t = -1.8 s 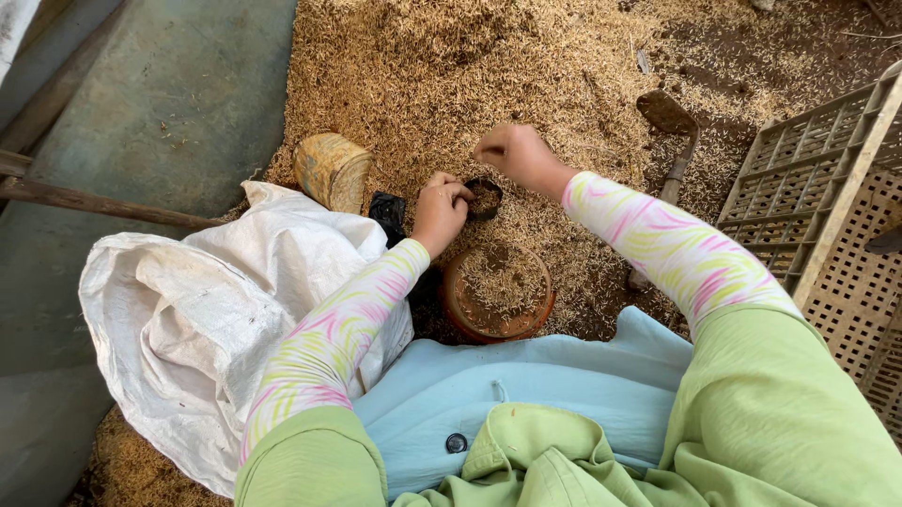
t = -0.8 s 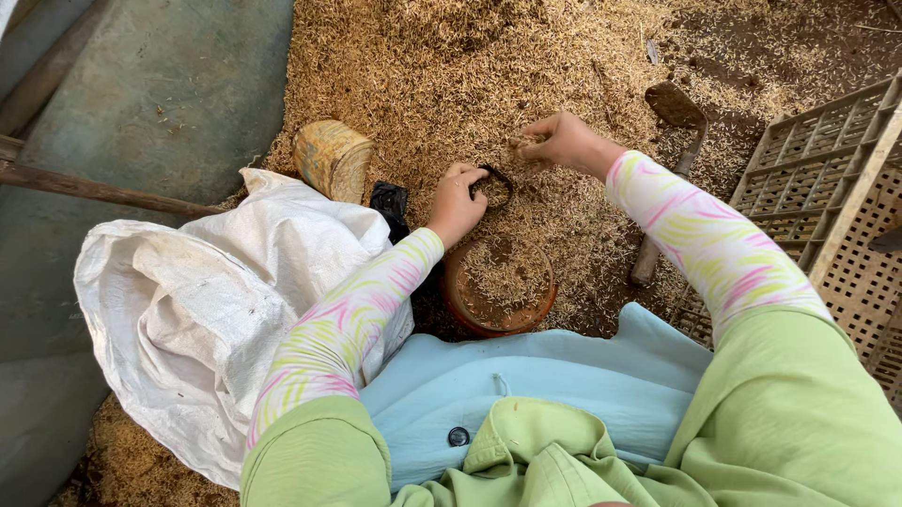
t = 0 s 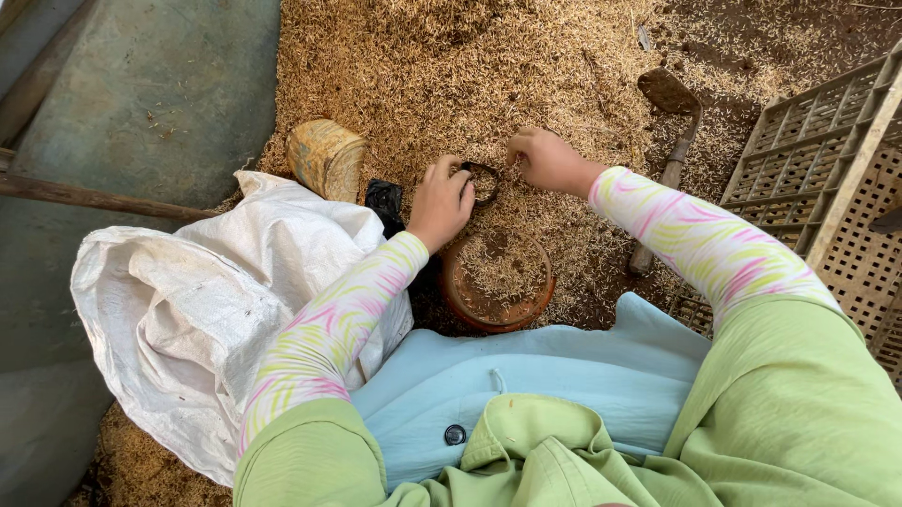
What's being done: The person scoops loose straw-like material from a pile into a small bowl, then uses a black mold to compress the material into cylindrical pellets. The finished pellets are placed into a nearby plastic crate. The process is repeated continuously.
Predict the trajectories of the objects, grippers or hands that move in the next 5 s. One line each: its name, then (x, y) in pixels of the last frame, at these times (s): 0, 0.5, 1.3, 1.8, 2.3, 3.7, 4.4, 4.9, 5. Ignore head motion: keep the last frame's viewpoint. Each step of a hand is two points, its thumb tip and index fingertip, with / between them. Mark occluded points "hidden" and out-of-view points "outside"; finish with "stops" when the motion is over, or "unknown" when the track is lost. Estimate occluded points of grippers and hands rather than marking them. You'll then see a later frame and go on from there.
small black plastic planting bag: (478, 184) (478, 184) (477, 184) (476, 185) (469, 198) (498, 253) (496, 252) (501, 252) (506, 250)
left hand: (469, 188)/(467, 175) (471, 182)/(452, 178) (465, 186)/(459, 206) (466, 187)/(456, 201) (463, 196)/(465, 202) (497, 260)/(509, 276) (488, 257)/(499, 255) (494, 237)/(475, 229) (502, 231)/(484, 225)
right hand: (523, 165)/(502, 160) (511, 157)/(507, 141) (497, 154)/(483, 158) (507, 157)/(503, 142) (474, 197)/(459, 190) (519, 272)/(500, 252) (523, 269)/(505, 261) (537, 197)/(523, 194) (535, 189)/(519, 176)

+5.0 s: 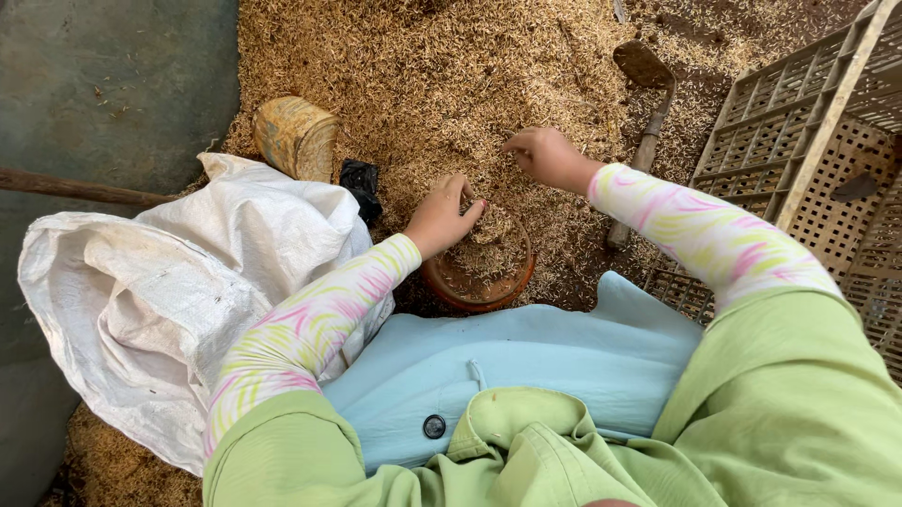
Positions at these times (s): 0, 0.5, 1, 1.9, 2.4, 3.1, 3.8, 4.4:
left hand: (481, 203)/(463, 198) (475, 221)/(457, 231) (480, 234)/(488, 251) (475, 230)/(484, 247) (473, 232)/(463, 241) (470, 204)/(474, 195) (475, 212)/(459, 238) (464, 211)/(453, 235)
right hand: (513, 160)/(497, 147) (512, 176)/(502, 167) (494, 231)/(480, 214) (507, 227)/(480, 218) (504, 222)/(481, 221) (498, 182)/(489, 178) (499, 208)/(491, 202) (486, 220)/(480, 204)

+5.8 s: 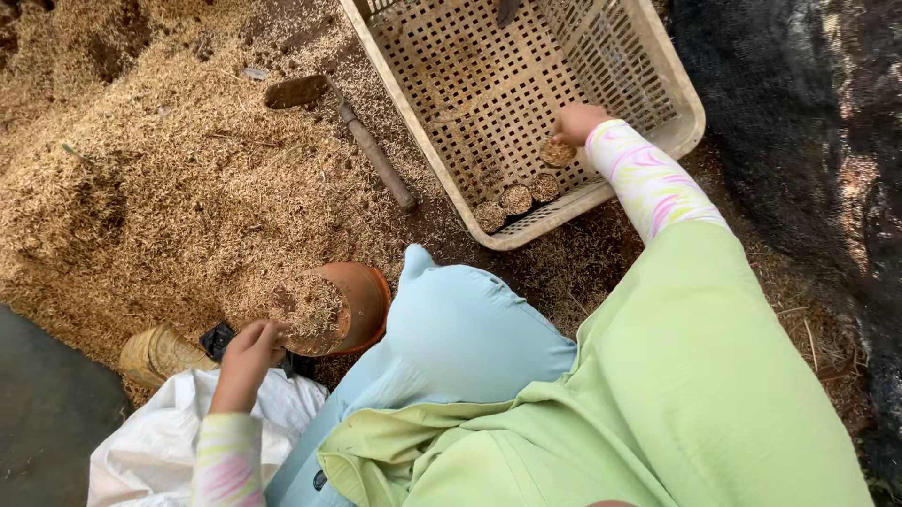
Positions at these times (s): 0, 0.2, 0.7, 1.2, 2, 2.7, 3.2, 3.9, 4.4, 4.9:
small black plastic planting bag: (297, 365) (297, 365) (297, 365) (297, 365) (277, 336) (215, 256) (204, 255) (224, 245) (215, 298) (274, 295)
left hand: (271, 322)/(285, 323) (245, 366)/(257, 366) (246, 396)/(252, 393) (196, 443)/(194, 437) (259, 330)/(259, 337) (194, 258)/(226, 259) (213, 267)/(156, 263) (221, 281)/(217, 267) (190, 302)/(189, 298) (245, 314)/(250, 293)
right hand: (545, 145)/(554, 147) (552, 158)/(550, 153) (567, 174)/(540, 150) (541, 101)/(534, 91) (271, 269)/(274, 267) (214, 255)/(174, 258) (201, 243)/(193, 237) (223, 241)/(209, 235) (236, 270)/(209, 267) (191, 241)/(208, 234)

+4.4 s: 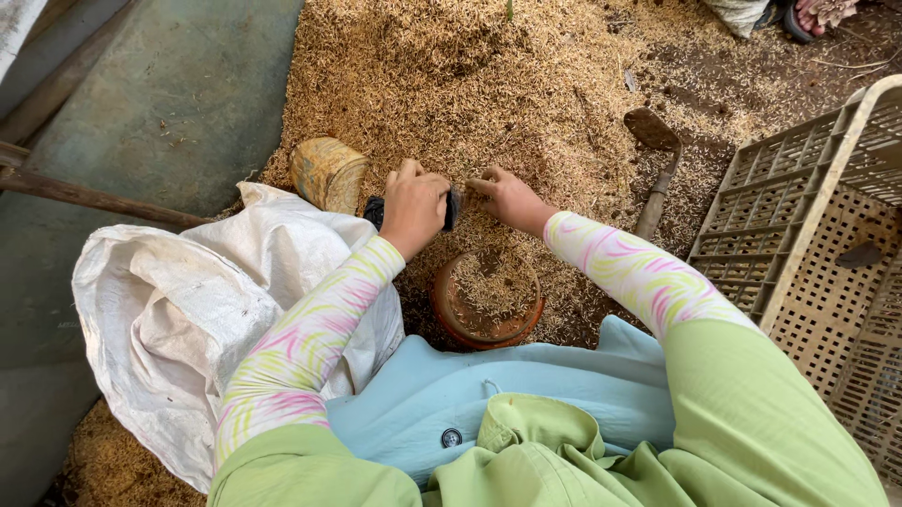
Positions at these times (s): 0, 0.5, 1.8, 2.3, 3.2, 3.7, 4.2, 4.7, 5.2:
small black plastic planting bag: (448, 208) (487, 257) (495, 259) (496, 265) (500, 266) (496, 264) (496, 266) (496, 266) (489, 266)
left hand: (443, 197)/(445, 192) (467, 253)/(487, 243) (479, 257)/(487, 244) (479, 269)/(481, 258) (482, 260)/(489, 257) (477, 258)/(485, 252) (478, 259)/(487, 250) (476, 259)/(490, 248) (474, 262)/(477, 253)
right hand: (480, 205)/(465, 179) (491, 155)/(504, 162) (500, 220)/(501, 198) (515, 236)/(498, 225) (516, 231)/(500, 210) (494, 239)/(494, 237) (534, 224)/(542, 216) (481, 228)/(477, 206) (487, 258)/(480, 231)

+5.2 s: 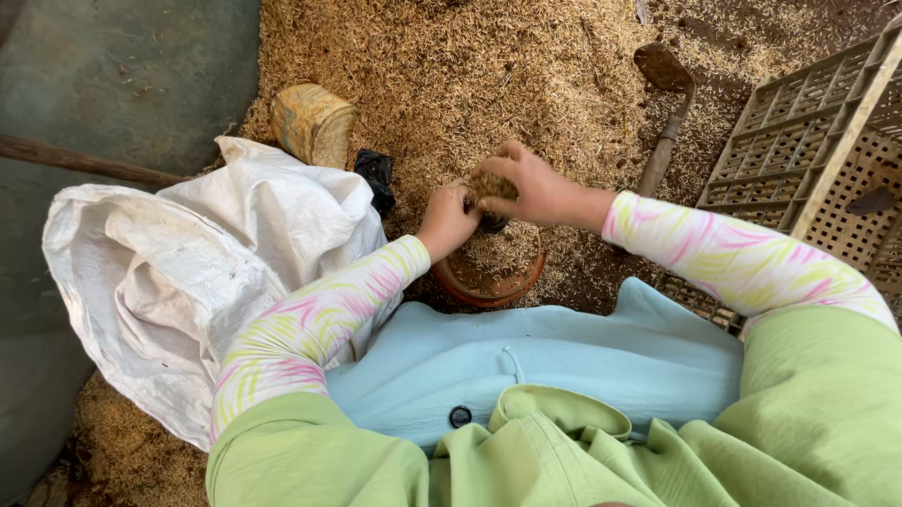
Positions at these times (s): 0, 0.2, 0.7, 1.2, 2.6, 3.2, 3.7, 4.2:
left hand: (475, 212)/(478, 202) (473, 205)/(478, 188) (487, 239)/(493, 222) (484, 204)/(484, 194) (476, 193)/(461, 178) (467, 195)/(461, 200) (469, 212)/(466, 229) (468, 217)/(471, 236)
right hand: (490, 205)/(482, 177) (507, 221)/(481, 199) (533, 160)/(541, 129) (501, 158)/(498, 134) (516, 150)/(511, 132) (499, 211)/(478, 205) (483, 219)/(469, 198) (489, 227)/(479, 216)

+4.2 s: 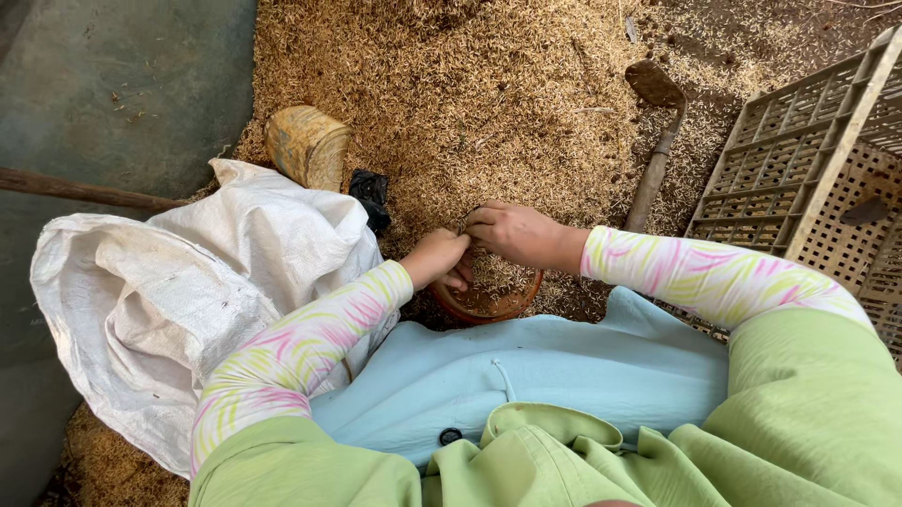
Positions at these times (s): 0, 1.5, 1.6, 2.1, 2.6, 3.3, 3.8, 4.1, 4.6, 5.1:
left hand: (466, 239)/(469, 258) (468, 239)/(469, 253) (466, 240)/(470, 255) (467, 242)/(470, 257) (470, 251)/(476, 251) (475, 223)/(454, 210) (468, 239)/(466, 252) (467, 243)/(470, 257) (469, 245)/(472, 259) (467, 225)/(459, 239)
right hand: (487, 251)/(477, 240) (491, 230)/(475, 217) (491, 235)/(476, 219) (485, 257)/(476, 247) (493, 253)/(479, 246) (513, 186)/(503, 165) (491, 228)/(475, 215) (495, 243)/(472, 236) (497, 259)/(482, 247) (490, 237)/(478, 231)

